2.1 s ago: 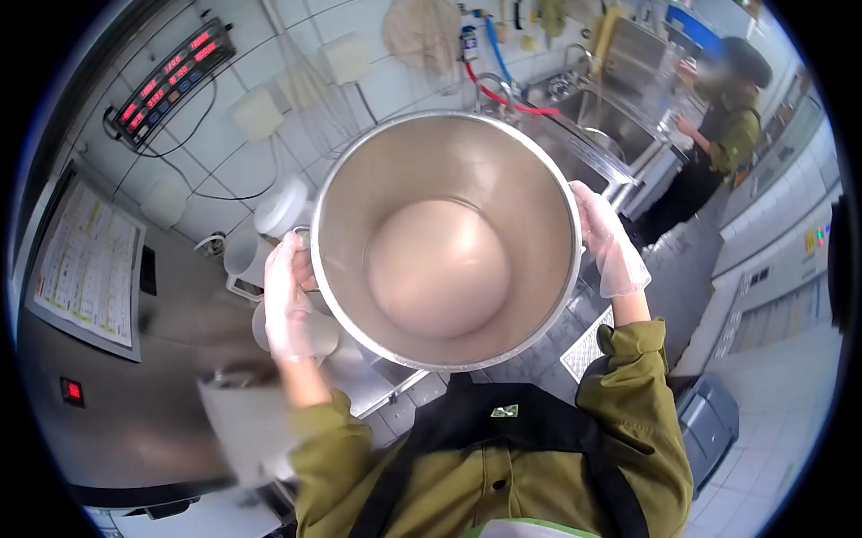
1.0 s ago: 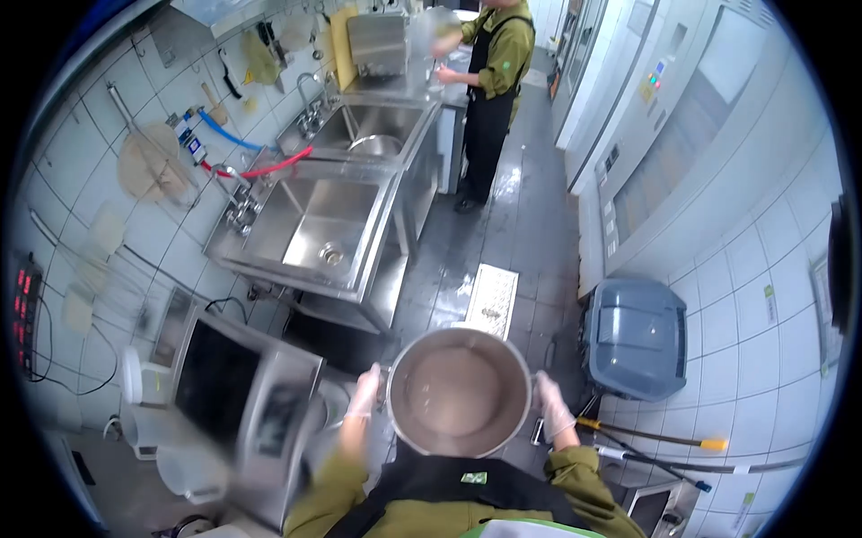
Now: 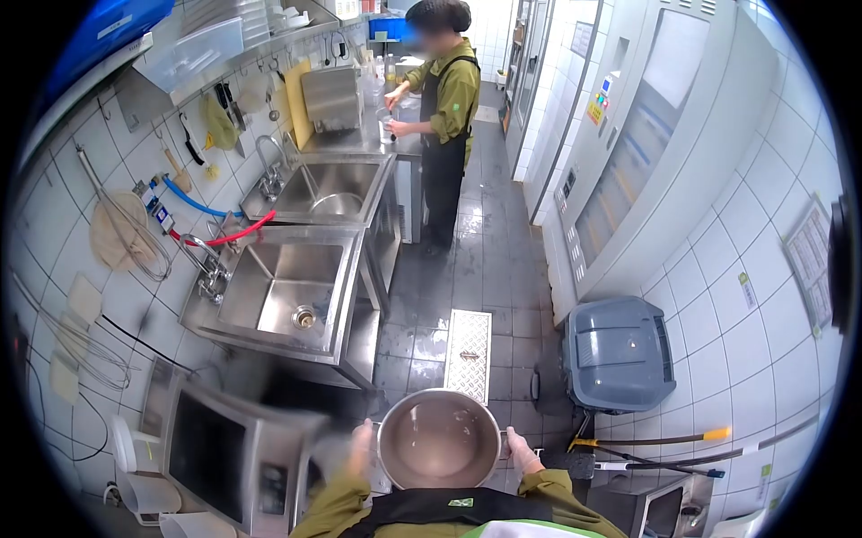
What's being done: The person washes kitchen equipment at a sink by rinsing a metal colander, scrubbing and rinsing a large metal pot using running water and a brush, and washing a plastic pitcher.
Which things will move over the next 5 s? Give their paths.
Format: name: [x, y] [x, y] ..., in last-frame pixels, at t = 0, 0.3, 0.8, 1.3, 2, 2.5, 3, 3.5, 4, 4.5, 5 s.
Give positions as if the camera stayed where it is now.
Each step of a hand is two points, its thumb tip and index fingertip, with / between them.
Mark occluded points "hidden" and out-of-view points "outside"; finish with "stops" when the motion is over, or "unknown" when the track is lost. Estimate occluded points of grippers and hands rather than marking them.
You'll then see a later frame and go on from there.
left hand: [368, 420]/[380, 433] [373, 421]/[382, 431] [371, 421]/[381, 433] [369, 412]/[375, 425] [367, 401]/[375, 413] [366, 399]/[372, 412] [361, 399]/[368, 407] [371, 400]/[378, 407] [374, 402]/[384, 409] [387, 406]/[396, 413] [391, 407]/[398, 414]
right hand: [509, 426]/[503, 443] [514, 432]/[506, 449] [515, 427]/[507, 443] [518, 422]/[509, 437] [528, 416]/[525, 433] [527, 422]/[524, 439] [523, 420]/[512, 437] [527, 423]/[513, 438] [532, 425]/[521, 436] stops

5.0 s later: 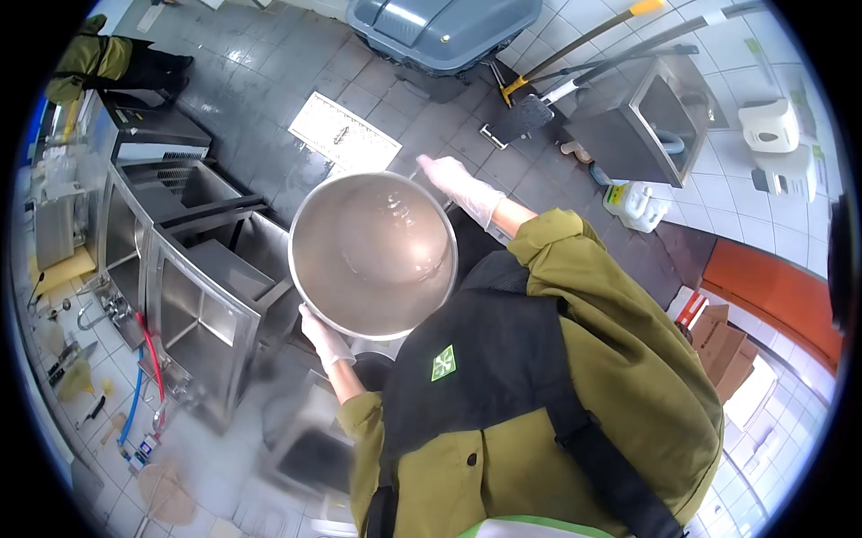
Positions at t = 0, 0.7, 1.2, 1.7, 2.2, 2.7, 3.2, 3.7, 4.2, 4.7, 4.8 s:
large steel stockpot: [373, 256] [368, 254] [365, 258] [363, 256] [365, 246] [367, 237] [373, 237] [379, 244] [369, 251] [252, 212] [216, 193]
left hand: [303, 306]/[319, 295] [298, 304]/[315, 294] [294, 308]/[311, 297] [288, 304]/[302, 296] [284, 294]/[303, 287] [278, 275]/[294, 277] [282, 272]/[297, 281] [285, 270]/[300, 281] [292, 294]/[306, 292] [216, 288]/[221, 292] [188, 278]/[190, 282]
right hand: [421, 157]/[429, 170] [417, 157]/[423, 172] [413, 160]/[422, 176] [418, 162]/[427, 183] [428, 152]/[439, 179] [438, 155]/[441, 179] [443, 159]/[446, 182] [450, 171]/[449, 195] [427, 158]/[439, 179] [290, 94]/[306, 97] [252, 72]/[265, 72]

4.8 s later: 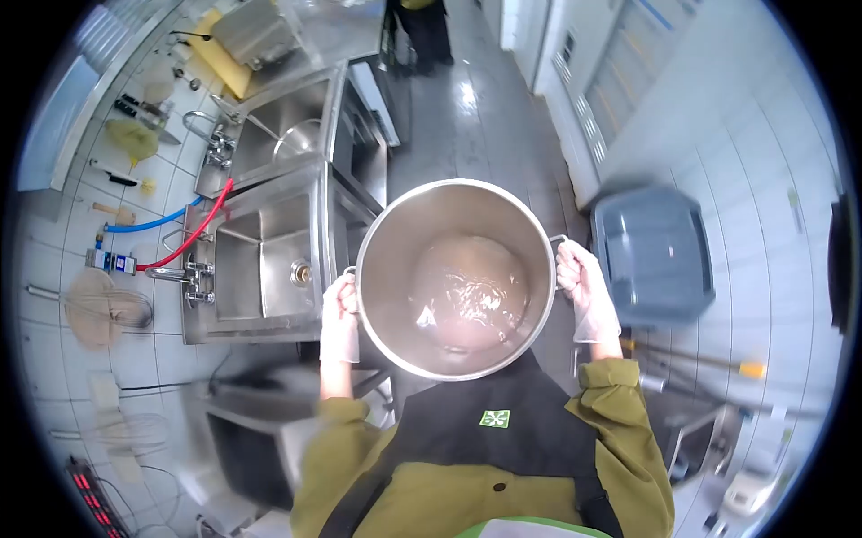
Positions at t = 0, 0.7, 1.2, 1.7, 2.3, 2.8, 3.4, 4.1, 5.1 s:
large steel stockpot: [455, 280] [362, 73] [336, 80] [307, 66] [300, 74] [295, 79] [292, 83] stops
left hand: [346, 279]/[345, 286] [314, 112]/[307, 116] [308, 118]/[308, 125] [264, 88]/[270, 90] [244, 115]/[239, 114] [233, 126]/[234, 125] [232, 134]/[227, 134] [229, 141]/[225, 140] [228, 145]/[225, 141]
right hand: [566, 242]/[574, 258] [390, 39]/[399, 38] [340, 60]/[345, 56] [315, 63]/[319, 59] [311, 71]/[315, 64] [310, 74]/[311, 68] stops

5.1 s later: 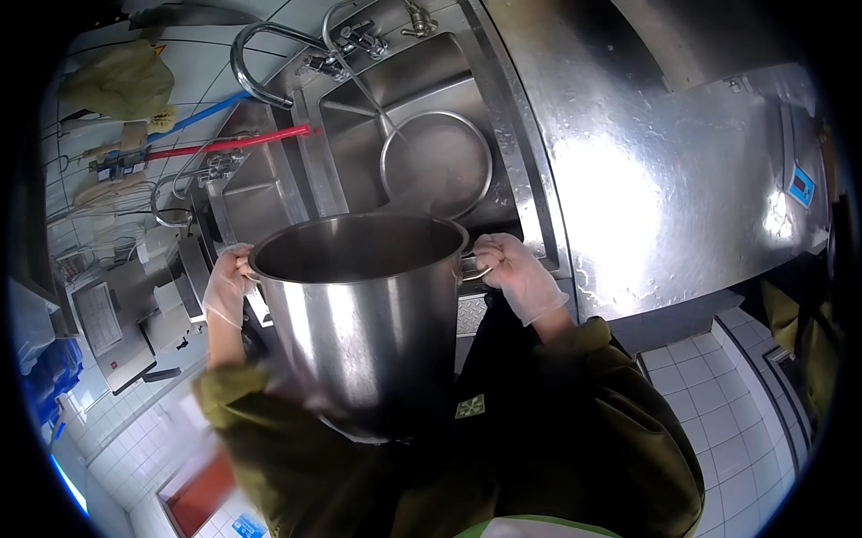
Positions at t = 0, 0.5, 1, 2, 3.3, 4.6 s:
large steel stockpot: [360, 315] [361, 312] [362, 309] [367, 296] [372, 262] [355, 346]
left hand: [246, 249]/[240, 252] [248, 244]/[243, 246] [251, 225]/[245, 230] [264, 190]/[254, 192] [275, 177]/[280, 181] [249, 318]/[245, 320]
right hand: [485, 240]/[498, 244] [484, 241]/[497, 245] [487, 245]/[494, 243] [494, 229]/[501, 240] [489, 218]/[492, 223] [478, 317]/[480, 315]

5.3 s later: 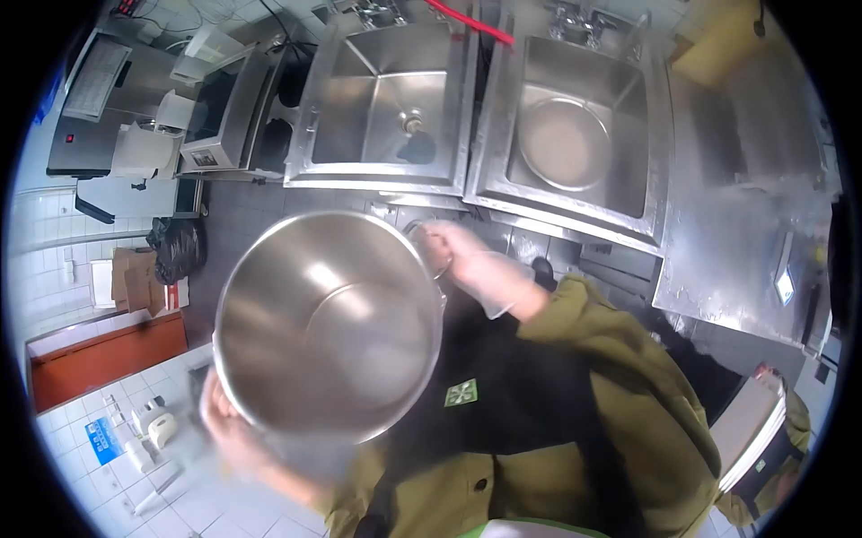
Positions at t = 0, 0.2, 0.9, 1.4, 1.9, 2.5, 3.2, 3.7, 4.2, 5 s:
large steel stockpot: [329, 327] [264, 315] [193, 151] [212, 124] [241, 101] [285, 69] [329, 71] [355, 77] [381, 91] [382, 87]
dark gray cloth: [416, 148] [416, 148] [427, 155] [401, 62] [811, 204] [716, 179] [712, 195] stops
left hand: [217, 389]/[225, 382] [164, 378]/[171, 376] [131, 126]/[136, 118] [167, 77]/[181, 66] [166, 75]/[183, 63] [168, 52]/[178, 48] [253, 20]/[256, 30] [340, 24]/[339, 35] [376, 40]/[376, 47] [407, 17]/[406, 7]
right hand: [427, 224]/[427, 232] [349, 233]/[347, 240] [388, 135]/[392, 138] [423, 46]/[409, 40] unknown

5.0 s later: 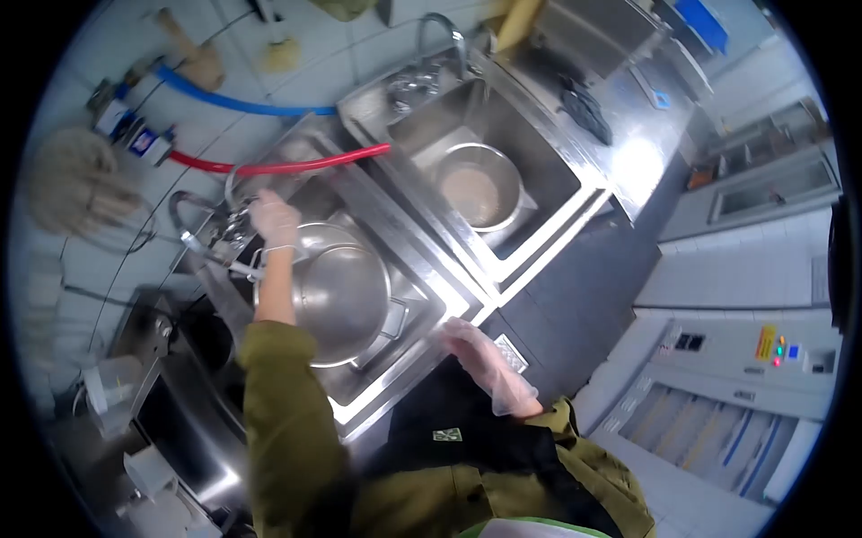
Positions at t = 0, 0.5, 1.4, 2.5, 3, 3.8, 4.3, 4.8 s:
round metal colander: [478, 187] [478, 187] [475, 187] [487, 161] [492, 135] [500, 129] [503, 134] [489, 127]
left hand: [284, 208]/[272, 198] [331, 328]/[323, 319] [444, 305]/[440, 301] [451, 309]/[448, 300] [455, 307]/[455, 298] [462, 314]/[460, 305] [465, 316]/[463, 308] [472, 320]/[470, 311]
right hand: [462, 332]/[450, 322] [408, 199]/[390, 203] [510, 218]/[506, 213] [539, 198]/[530, 186] [536, 178]/[532, 170] [553, 172]/[546, 159] [555, 173]/[547, 161] [542, 171]/[535, 158]

